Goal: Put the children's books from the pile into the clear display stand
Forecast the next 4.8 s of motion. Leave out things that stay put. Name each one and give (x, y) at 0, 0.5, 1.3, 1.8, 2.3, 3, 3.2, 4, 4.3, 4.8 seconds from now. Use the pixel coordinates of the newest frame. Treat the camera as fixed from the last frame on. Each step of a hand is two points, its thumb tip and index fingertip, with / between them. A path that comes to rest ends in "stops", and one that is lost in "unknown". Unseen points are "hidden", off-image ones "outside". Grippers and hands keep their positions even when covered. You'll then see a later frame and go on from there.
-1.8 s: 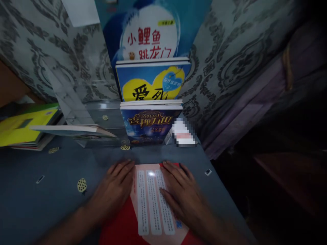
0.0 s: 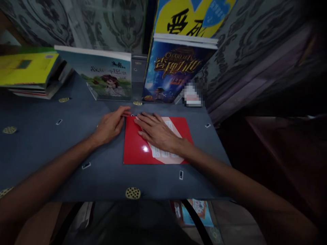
red children's puzzle book: (157, 140) (159, 141) (164, 132) (156, 145) (136, 147) (136, 145) stops
left hand: (123, 118)/(131, 110) (127, 122)/(134, 117) (158, 168)/(161, 151) (120, 145)/(137, 142) (134, 133)/(135, 128) (131, 131)/(134, 124) (131, 131)/(134, 124) (154, 188)/(157, 160) (141, 181)/(158, 168) (129, 172)/(141, 154)
right hand: (138, 133)/(132, 122) (137, 172)/(131, 153) (172, 125)/(171, 111) (186, 146)/(182, 137) (148, 150)/(144, 146) (151, 133)/(150, 117) (149, 158)/(147, 132) (155, 125)/(150, 117) (156, 117)/(151, 116) (168, 106)/(163, 113)

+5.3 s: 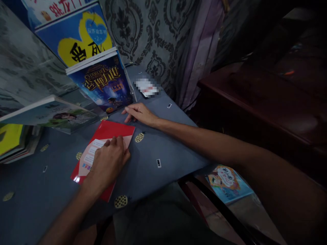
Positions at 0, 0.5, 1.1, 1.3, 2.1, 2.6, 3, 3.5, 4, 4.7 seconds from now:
red children's puzzle book: (104, 157) (101, 157) (102, 158) (102, 159) (97, 160) (97, 158) (98, 159) (98, 159) (97, 158) (100, 158)
left hand: (124, 147)/(121, 145) (118, 142)/(118, 149) (120, 144)/(117, 153) (119, 144)/(116, 155) (105, 194)/(111, 166) (106, 186)/(112, 169) (106, 189)/(112, 172) (106, 189)/(113, 174) (98, 178)/(109, 170) (80, 142)/(86, 135)
right hand: (122, 108)/(121, 116) (121, 107)/(121, 119) (121, 107)/(122, 119) (122, 107)/(121, 119) (119, 137)/(124, 137) (112, 135)/(105, 133) (107, 149)/(104, 155) (104, 165)/(106, 164) (114, 183)/(100, 166) (103, 145)/(100, 128)

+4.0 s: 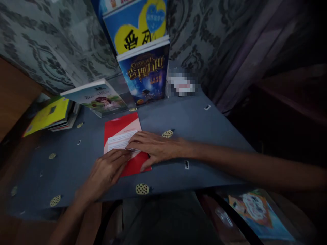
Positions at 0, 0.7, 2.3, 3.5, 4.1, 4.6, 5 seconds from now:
red children's puzzle book: (126, 143) (125, 144) (128, 170) (135, 147) stops
left hand: (126, 162)/(134, 157) (111, 126)/(115, 121) (91, 164)/(113, 159) (115, 135)/(117, 130) (117, 134)/(114, 125) (128, 131)/(130, 123) (134, 130)/(138, 123)
right hand: (138, 170)/(127, 151) (131, 133)/(129, 117) (144, 182)/(147, 179) (130, 130)/(130, 126) (128, 139)/(124, 125) (143, 129)/(137, 121) (157, 158)/(147, 150)

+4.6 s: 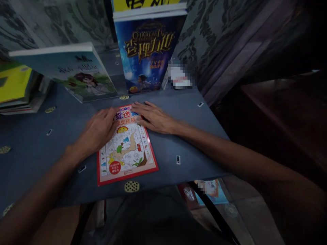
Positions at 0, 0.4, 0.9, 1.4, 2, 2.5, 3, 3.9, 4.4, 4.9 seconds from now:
red children's puzzle book: (126, 142) (125, 141) (125, 142) (125, 141) (125, 141) (118, 143) (115, 141) (117, 143) (122, 148) (128, 139)
left hand: (118, 122)/(120, 113) (125, 122)/(129, 114) (137, 141)/(139, 133) (149, 171)/(150, 158) (146, 169)/(150, 160) (136, 134)/(139, 130) (147, 123)/(142, 120) (111, 106)/(110, 106) (116, 102)/(115, 106) (112, 97)/(114, 101)
right hand: (135, 121)/(128, 112) (151, 154)/(140, 145) (164, 179)/(150, 175) (170, 163)/(157, 162) (165, 175)/(151, 174) (145, 186)/(139, 192) (166, 86)/(155, 95) (149, 118)/(145, 119) (146, 124)/(141, 115) (149, 109)/(152, 98)

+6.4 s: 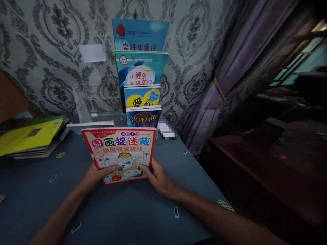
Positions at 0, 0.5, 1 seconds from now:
left hand: (119, 165)/(119, 153) (119, 167)/(118, 153) (116, 172)/(118, 157)

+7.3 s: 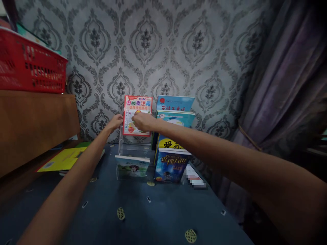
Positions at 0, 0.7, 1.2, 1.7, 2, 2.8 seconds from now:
yellow book with red spine: (61, 161) (69, 160) (73, 164) (73, 177) (73, 193) (140, 233)
left hand: (124, 122)/(124, 120) (92, 163)/(87, 154) (84, 171)/(87, 161) (80, 195)/(86, 180) (76, 219)/(86, 200) outside/(152, 237)
right hand: (136, 123)/(135, 123) (140, 220)/(126, 223) (140, 230)/(129, 228) (141, 231)/(130, 232) (140, 231)/(130, 232) (143, 229)/(135, 222)

